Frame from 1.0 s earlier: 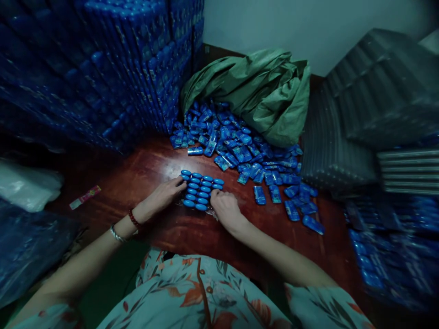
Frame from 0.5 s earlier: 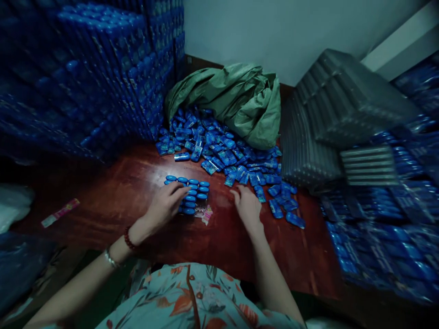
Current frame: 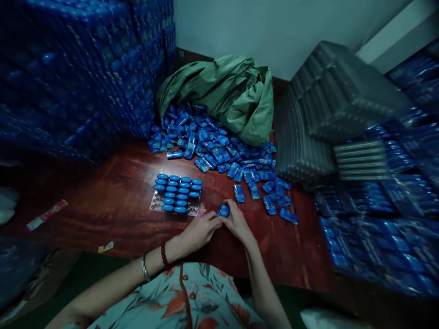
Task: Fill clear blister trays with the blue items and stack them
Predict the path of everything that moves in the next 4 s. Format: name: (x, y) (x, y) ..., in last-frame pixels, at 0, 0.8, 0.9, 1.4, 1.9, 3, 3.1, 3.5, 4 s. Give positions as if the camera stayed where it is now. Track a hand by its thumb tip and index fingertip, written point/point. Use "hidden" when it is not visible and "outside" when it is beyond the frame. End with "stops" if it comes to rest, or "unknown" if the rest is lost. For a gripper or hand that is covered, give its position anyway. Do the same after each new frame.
blue wrapped packet: (224, 210) (210, 206) (198, 202) (195, 194) stops
blue wrapped packet: hidden hidden (183, 237) (160, 189) stops
blue wrapped packet: (175, 154) (175, 154) (175, 154) (175, 154) (175, 154) (165, 165) (152, 174) (125, 205) (156, 203)
blue wrapped packet: (202, 164) (202, 164) (202, 164) (202, 164) (202, 164) (208, 182) (217, 196) (208, 219) (195, 208)
left hand: (218, 224)/(222, 227) (190, 244)/(206, 232) (169, 244)/(185, 229) (150, 202)/(158, 195) (156, 201)/(165, 196) (162, 169)/(163, 162) (151, 180)/(151, 172) (132, 209)/(129, 198) (146, 207)/(156, 204)
right hand: (219, 215)/(222, 205) (215, 209)/(215, 203) (205, 207)/(199, 202) (203, 203)/(193, 199) (200, 204)/(194, 204) (207, 188)/(207, 179) (211, 200)/(215, 191) (207, 215)/(209, 211) (200, 212)/(194, 207)

